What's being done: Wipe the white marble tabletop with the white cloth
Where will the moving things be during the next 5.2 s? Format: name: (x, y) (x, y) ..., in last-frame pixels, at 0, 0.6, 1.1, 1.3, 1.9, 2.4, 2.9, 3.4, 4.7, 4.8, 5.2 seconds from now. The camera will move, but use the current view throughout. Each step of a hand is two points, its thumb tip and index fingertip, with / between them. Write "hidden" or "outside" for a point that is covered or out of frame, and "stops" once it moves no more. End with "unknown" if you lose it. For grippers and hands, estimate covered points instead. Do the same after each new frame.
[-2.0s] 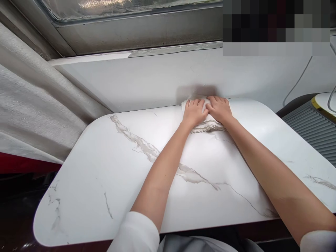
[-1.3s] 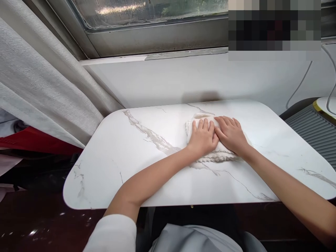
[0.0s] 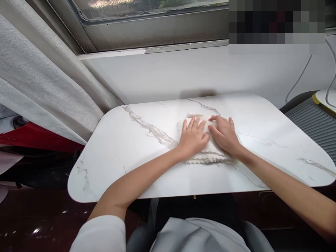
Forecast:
white cloth: (207, 140) (192, 115) (186, 110) (181, 108) (174, 113) (182, 140) (180, 178) (156, 171) (149, 115) stops
left hand: (206, 132)/(205, 122) (187, 107)/(187, 102) (181, 101)/(181, 96) (177, 100)/(177, 96) (171, 105)/(172, 100) (179, 131)/(179, 121) (175, 166)/(177, 148) (150, 159)/(151, 145) (144, 103)/(147, 102) stops
right hand: (211, 126)/(208, 123) (194, 104)/(190, 107) (189, 99)/(185, 98) (184, 98)/(181, 97) (178, 103)/(175, 101) (187, 130)/(184, 121) (183, 169)/(180, 150) (157, 160)/(155, 146) (150, 105)/(148, 102) stops

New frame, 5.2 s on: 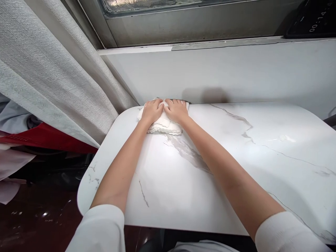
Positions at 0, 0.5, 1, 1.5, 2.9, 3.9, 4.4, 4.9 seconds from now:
white cloth: (163, 118) (154, 124) (139, 163) (113, 210) (143, 124) (134, 125) (123, 147) (108, 185)
left hand: (162, 104)/(164, 103) (152, 112)/(154, 109) (135, 149)/(139, 139) (111, 190)/(118, 170) (140, 109)/(138, 106) (130, 111)/(129, 106) (119, 130)/(121, 121) (103, 166)/(108, 149)
right hand: (167, 107)/(166, 103) (154, 115)/(156, 109) (138, 153)/(141, 141) (111, 201)/(116, 175) (146, 115)/(145, 111) (133, 119)/(136, 112) (120, 145)/(125, 131) (104, 187)/(111, 163)

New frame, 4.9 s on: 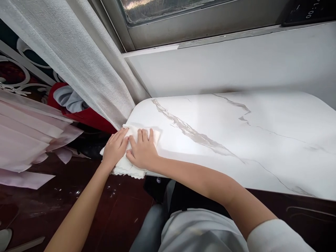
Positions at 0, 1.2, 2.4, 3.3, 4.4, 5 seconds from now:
white cloth: (130, 151) (146, 125) (164, 108) (161, 138) (179, 161) (176, 115)
left hand: (126, 137)/(129, 128) (143, 113)/(144, 109) (159, 96)/(162, 95) (157, 126)/(160, 118) (175, 146)/(175, 133) (173, 103)/(177, 101)
right hand: (128, 150)/(132, 136) (146, 113)/(147, 111) (165, 96)/(166, 96) (161, 128)/(162, 122) (178, 149)/(174, 137) (177, 104)/(175, 101)

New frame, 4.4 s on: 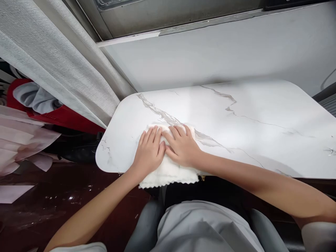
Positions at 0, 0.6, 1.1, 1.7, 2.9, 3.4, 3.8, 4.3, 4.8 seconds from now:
white cloth: (167, 157) (164, 109) (168, 98) (179, 99) (187, 158) (207, 148) (202, 121) (198, 101) (201, 95)
left hand: (162, 141)/(163, 128) (159, 97)/(163, 94) (163, 87)/(167, 86) (175, 87)/(177, 86) (184, 144)/(183, 131) (205, 133)/(203, 123) (199, 106)/(201, 101) (196, 88)/(198, 87) (196, 82)/(197, 83)
right hand: (166, 144)/(162, 133) (163, 98)/(162, 95) (169, 87)/(166, 86) (180, 88)/(178, 87) (189, 146)/(185, 132) (210, 135)/(204, 123) (205, 108)/(200, 102) (201, 90)/(196, 87) (202, 83)/(197, 82)

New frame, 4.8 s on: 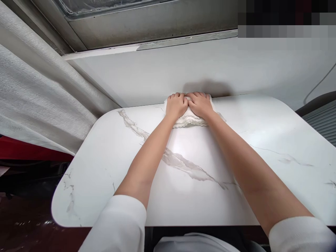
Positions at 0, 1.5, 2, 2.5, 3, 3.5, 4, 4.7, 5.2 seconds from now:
white cloth: (190, 111) (212, 177) (246, 201) (235, 165) (215, 123) (212, 111) (220, 112) (236, 145) (269, 202)
left hand: (183, 98)/(185, 98) (216, 167)/(209, 145) (251, 192)/(240, 161) (242, 157)/(235, 135) (211, 114)/(209, 106) (207, 100)/(206, 97) (218, 102)/(215, 97) (243, 138)/(235, 122) (277, 195)/(256, 172)
right hand: (189, 99)/(184, 97) (218, 161)/(208, 145) (250, 182)/(237, 162) (246, 150)/(233, 139) (217, 111)/(209, 107) (214, 99)/(207, 96) (223, 100)/(216, 96) (245, 130)/(233, 121) (272, 181)/(254, 162)

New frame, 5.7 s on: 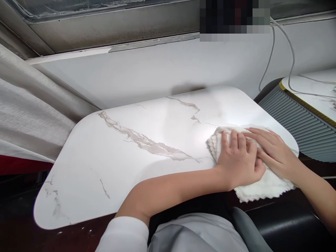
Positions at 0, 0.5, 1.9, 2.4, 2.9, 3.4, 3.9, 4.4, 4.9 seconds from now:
white cloth: (249, 162) (228, 129) (215, 100) (225, 104) (250, 136) (275, 158) (274, 142) (242, 108) (232, 99)
left hand: (259, 159)/(247, 142) (231, 120)/(228, 112) (210, 89)/(208, 88) (224, 95)/(220, 92) (251, 127)/(241, 115) (278, 149)/(266, 131) (276, 130)/(266, 119) (243, 99)/(238, 95) (229, 89)/(228, 86)
right hand: (253, 148)/(241, 135) (230, 115)/(221, 111) (213, 86)/(209, 85) (226, 94)/(221, 90) unknown

